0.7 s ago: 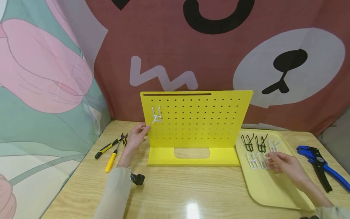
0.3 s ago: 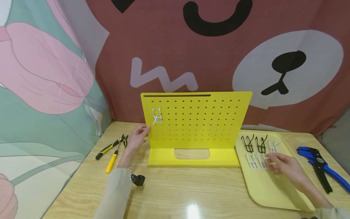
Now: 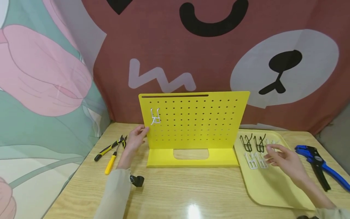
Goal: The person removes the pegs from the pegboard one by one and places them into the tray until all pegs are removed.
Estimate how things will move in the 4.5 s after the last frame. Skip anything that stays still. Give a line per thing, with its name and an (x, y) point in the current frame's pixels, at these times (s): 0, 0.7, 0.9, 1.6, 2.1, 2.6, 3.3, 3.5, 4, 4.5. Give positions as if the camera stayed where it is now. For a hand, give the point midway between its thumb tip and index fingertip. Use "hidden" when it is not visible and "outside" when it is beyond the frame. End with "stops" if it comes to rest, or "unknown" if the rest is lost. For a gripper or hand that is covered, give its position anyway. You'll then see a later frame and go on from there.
white wire peg hook: (155, 117) (155, 117) (155, 117) (155, 117) (155, 117) (155, 117) (155, 116) (155, 118) (153, 124) (170, 141)
right hand: (268, 148) (239, 145) (230, 141) (198, 135) (169, 130) (151, 127) (151, 125) (150, 127) (154, 125) (173, 134)

